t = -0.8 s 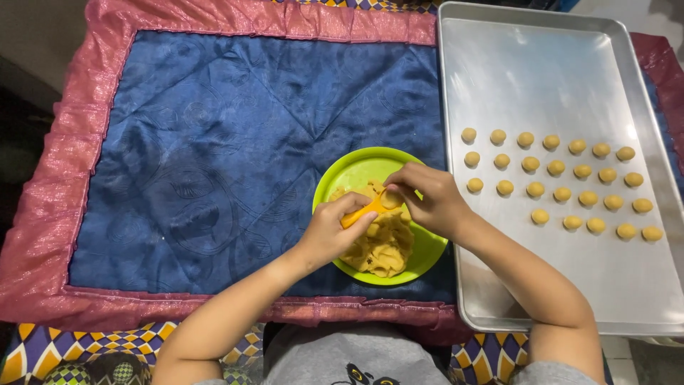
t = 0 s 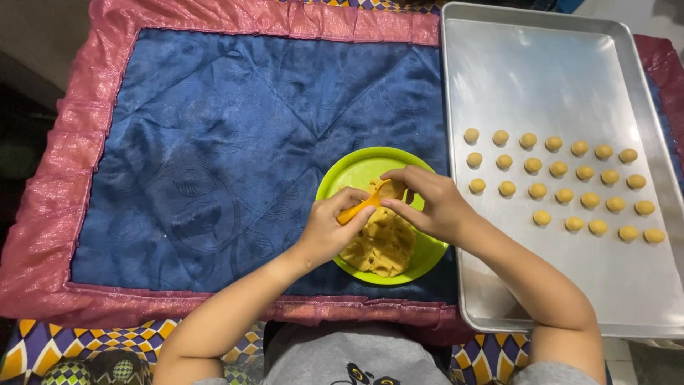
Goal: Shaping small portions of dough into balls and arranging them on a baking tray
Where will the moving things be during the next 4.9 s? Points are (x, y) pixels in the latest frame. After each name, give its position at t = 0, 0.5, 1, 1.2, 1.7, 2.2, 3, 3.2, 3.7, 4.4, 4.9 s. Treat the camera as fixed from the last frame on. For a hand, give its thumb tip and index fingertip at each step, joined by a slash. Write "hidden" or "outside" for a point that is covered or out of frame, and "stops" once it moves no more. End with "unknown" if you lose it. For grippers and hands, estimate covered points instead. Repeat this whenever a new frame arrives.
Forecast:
orange measuring spoon: (362, 207) (367, 210) (386, 237) stops
small portion of yellow dough: (391, 192) (408, 189) (426, 185) (427, 183) (419, 180) (425, 180) (420, 176) (423, 173) (430, 167) (427, 188) (433, 181)
left hand: (370, 208)/(371, 199) (370, 211)/(376, 204) (391, 233)/(386, 218) (384, 225)/(383, 206) (378, 216)/(383, 204) (377, 213)/(382, 203) (377, 213)/(381, 204) stops
right hand: (384, 201)/(382, 176) (393, 189)/(385, 177) (428, 184)/(413, 179) (432, 184)/(410, 183) (425, 181)/(405, 167) (425, 187)/(403, 168) (419, 182)/(404, 159) (429, 175)/(411, 167) (422, 174)/(414, 149) (427, 196)/(409, 166) (425, 192)/(418, 140)

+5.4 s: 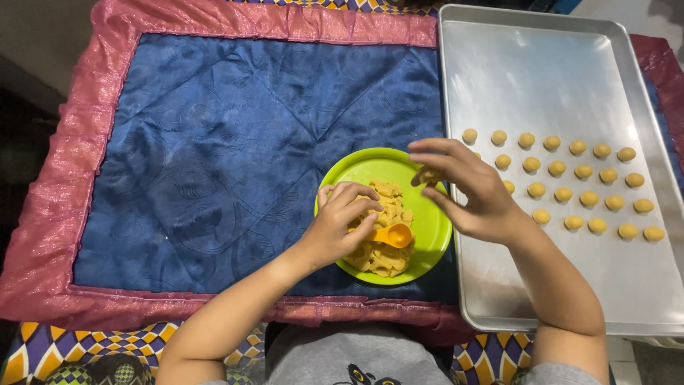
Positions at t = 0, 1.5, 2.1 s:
small portion of yellow dough: (430, 175) (452, 169) hidden
left hand: (375, 215)/(381, 211) (375, 204)/(383, 184) (436, 142)/(456, 85)
right hand: (422, 187)/(408, 155) (440, 175)/(439, 143) (405, 168)/(407, 166)

